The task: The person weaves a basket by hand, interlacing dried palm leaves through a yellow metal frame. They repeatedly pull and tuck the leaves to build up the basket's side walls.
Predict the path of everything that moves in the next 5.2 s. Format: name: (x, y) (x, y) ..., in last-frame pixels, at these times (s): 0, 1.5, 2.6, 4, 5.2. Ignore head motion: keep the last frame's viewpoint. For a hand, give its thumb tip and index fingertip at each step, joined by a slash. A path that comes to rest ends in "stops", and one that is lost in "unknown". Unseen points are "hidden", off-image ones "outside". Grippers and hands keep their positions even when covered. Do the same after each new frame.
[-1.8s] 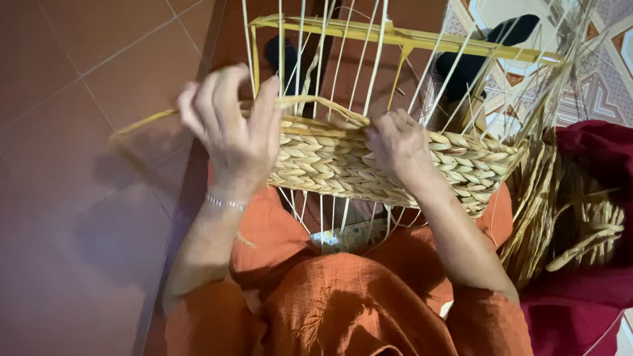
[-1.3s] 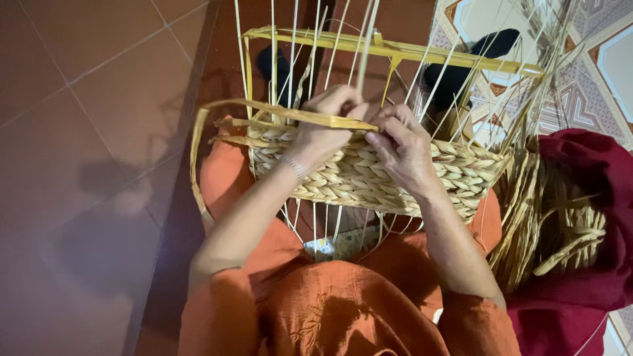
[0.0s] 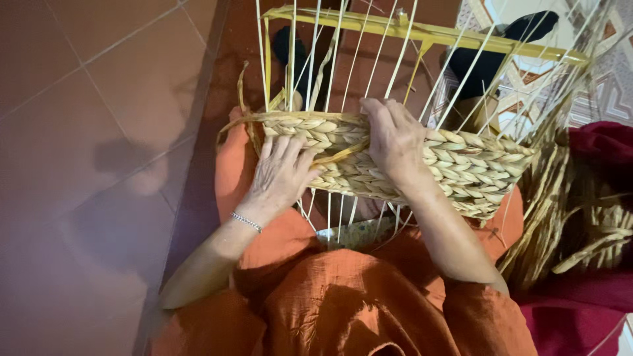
golden dried palm leaf strand: (331, 158) (328, 148) (283, 89) (304, 153) (293, 147)
left hand: (312, 167)/(304, 155) (322, 136)/(312, 104) (300, 117)/(281, 106) (276, 148)/(280, 130) (217, 113)/(212, 110)
right hand: (372, 107)/(368, 99) (362, 131)/(360, 130) (347, 123)/(348, 118) (329, 111)/(333, 112) (347, 107)/(348, 106)

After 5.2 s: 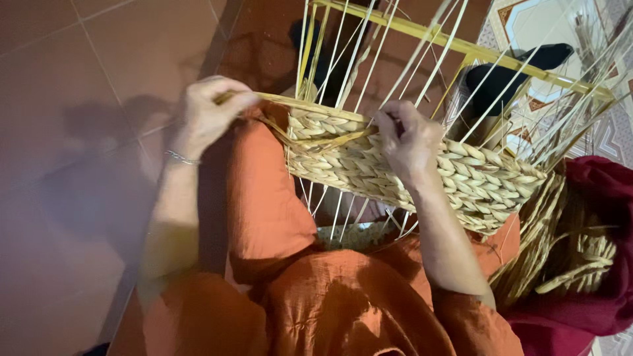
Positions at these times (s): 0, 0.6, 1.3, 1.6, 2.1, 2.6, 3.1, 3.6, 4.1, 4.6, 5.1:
golden dried palm leaf strand: (321, 144) (338, 139) (328, 142) (323, 143) (316, 145) (256, 122) (254, 123) (313, 113) (319, 79) (286, 101) (312, 114)
long dried palm leaf strand: hidden (563, 217) (516, 192) (355, 146) (185, 130) (247, 108) (240, 108) (191, 104) (239, 116) (301, 132) (310, 138)
left hand: (255, 97)/(249, 93) (265, 91)/(270, 87) (372, 151)/(382, 143) (337, 121)/(361, 127) (75, 17)/(70, 5) (355, 124)/(354, 116) (346, 131)/(344, 118) (300, 113)/(283, 102) (363, 92)/(356, 80) (278, 122)/(315, 128) (299, 153)/(291, 137)
right hand: (385, 114)/(387, 113) (563, 201)/(562, 201) (515, 223)/(514, 221) (387, 194)/(387, 186) (375, 121)/(379, 110) (372, 138)/(375, 133) (368, 109)/(382, 101) (352, 130)/(350, 117) (357, 122)/(361, 122) (347, 111)/(346, 111) (349, 109)/(360, 103)

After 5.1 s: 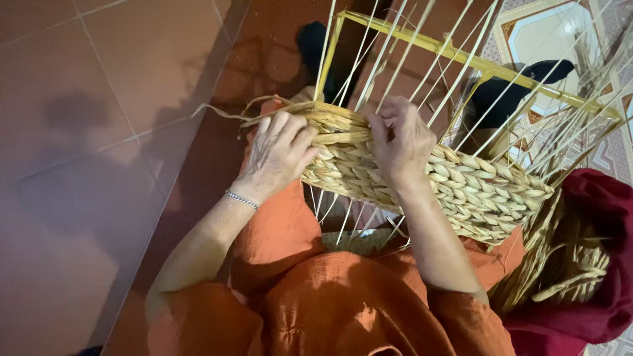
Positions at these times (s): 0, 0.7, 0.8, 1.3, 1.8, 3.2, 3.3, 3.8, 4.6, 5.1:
golden dried palm leaf strand: (331, 114) (290, 92) (288, 85) (310, 105) hidden hidden hidden hidden hidden hidden
long dried palm leaf strand: (331, 138) (246, 116) (244, 122) (310, 131) (295, 94) (276, 100) (255, 83) (302, 106) (254, 112) (256, 117)
left hand: (319, 152)/(312, 136) (322, 133)/(326, 111) (322, 128)/(325, 109) (291, 135)/(281, 117) (340, 146)/(349, 137) (272, 112)/(288, 115) (249, 115)/(260, 100) (304, 115)/(299, 92) (338, 100)/(333, 97) (313, 136)/(312, 128)
right hand: (372, 112)/(385, 106) (360, 111)/(366, 107) (363, 112)/(367, 105) (358, 141)/(358, 123) (376, 122)/(384, 124) (366, 98)/(372, 99) (366, 102)/(365, 101) (354, 109)/(361, 113) (369, 101)/(379, 97) (350, 123)/(340, 109)

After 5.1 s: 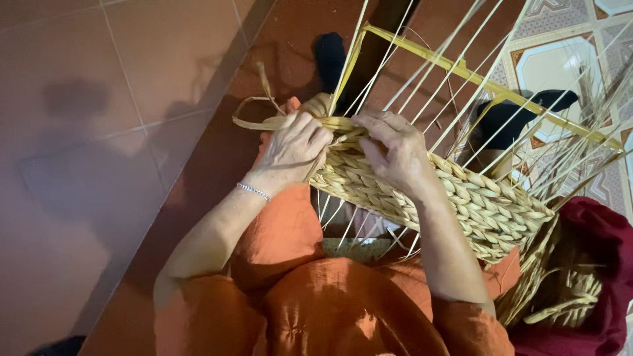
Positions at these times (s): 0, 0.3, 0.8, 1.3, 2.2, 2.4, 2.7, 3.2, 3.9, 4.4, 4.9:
long dried palm leaf strand: (272, 124) (247, 112) (269, 124) (331, 136) (325, 138) (319, 135) (319, 133) (345, 22) (337, 28) (304, 95) (267, 61)
left hand: (325, 146)/(325, 138) (326, 109)/(326, 96) (364, 99)/(361, 103) (307, 103)/(318, 115) (324, 117)/(322, 116) (306, 110)/(304, 99) (313, 140)/(307, 127) (341, 95)/(343, 79) (341, 99)/(350, 84) (268, 51)/(281, 61) (167, 11)/(190, 15)
right hand: (363, 136)/(355, 122) (366, 127)/(366, 125) (372, 123)/(376, 118) (365, 113)/(375, 106) (360, 113)/(363, 123) (362, 112)/(370, 116) (355, 112)/(351, 109) (360, 109)/(367, 104) (325, 132)/(337, 125) (413, 140)/(409, 141) (467, 172)/(458, 173)

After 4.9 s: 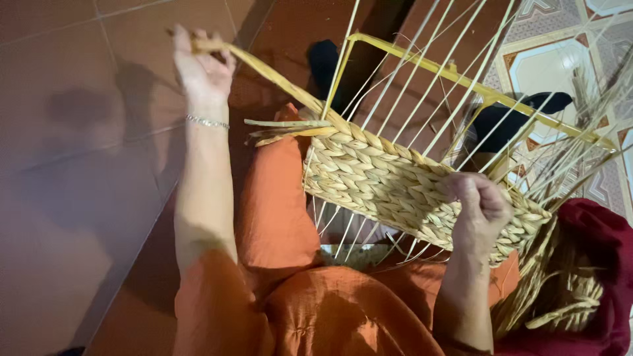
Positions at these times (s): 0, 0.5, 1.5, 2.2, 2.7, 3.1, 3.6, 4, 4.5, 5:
woven basket on yellow metal frame: (417, 194) (426, 196) (428, 203) (427, 209) (423, 204) (421, 202) (419, 198) (424, 198) (415, 200) (422, 201)
long dried palm leaf strand: (267, 71) (348, 136) (375, 135) (345, 163) (350, 160) (350, 175) (370, 178) (379, 172) (397, 125) (372, 124)
left hand: (170, 25)/(192, 28) (365, 240)/(377, 213) (335, 112)/(321, 116) (345, 106)/(348, 101) (344, 107)/(354, 107) (356, 116)/(353, 72) (359, 115)/(348, 96) (354, 105)/(360, 103) (357, 129)/(347, 119) (346, 132)/(343, 126)
right hand: (465, 179)/(456, 180) (347, 148)/(336, 150) (398, 146)/(404, 148) (354, 134)/(354, 125) (355, 101)/(378, 66) (376, 160)/(387, 159) (433, 193)/(438, 190) (398, 203)/(399, 199) (463, 114)/(453, 128) (398, 127)/(405, 127)

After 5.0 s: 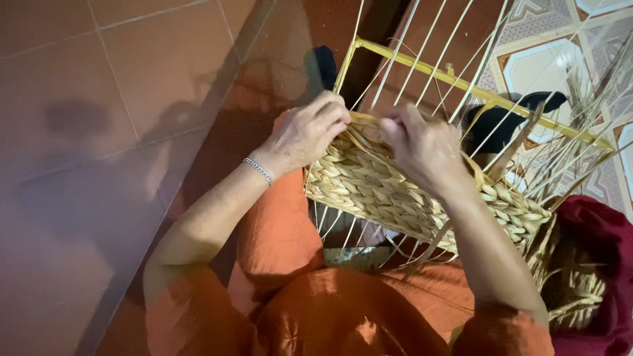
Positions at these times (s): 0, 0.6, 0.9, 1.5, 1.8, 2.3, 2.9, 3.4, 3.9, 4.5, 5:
woven basket on yellow metal frame: (420, 198) (426, 195) (422, 193) (425, 201) (427, 205) (427, 203) (425, 199) (414, 181) (422, 194) (442, 205) (436, 204)
long dried palm leaf strand: (368, 120) (380, 133) (384, 138) (448, 241) (448, 241) (448, 241) (413, 148) (488, 185) (511, 192) hidden hidden
pale dried palm leaf strand: hidden hidden hidden hidden hidden hidden hidden (568, 260) (553, 247) (490, 197) (483, 194)
left hand: (343, 130)/(340, 125) (357, 105)/(366, 72) (359, 115)/(365, 112) (355, 142)/(356, 137) (373, 128)/(380, 101) (364, 142)/(363, 136) (371, 120)/(369, 105) (357, 109)/(357, 107) (365, 122)/(370, 114) (360, 143)/(355, 141) (371, 117)/(372, 107)
right hand: (395, 124)/(402, 125) (395, 148)/(397, 142) (395, 156)/(395, 146) (414, 128)/(417, 133) (417, 142)/(410, 141) (386, 136)/(381, 129) (401, 157)/(420, 163) (591, 229)/(592, 231) (588, 218)/(578, 216) (382, 139)/(397, 141) (391, 140)/(400, 138)

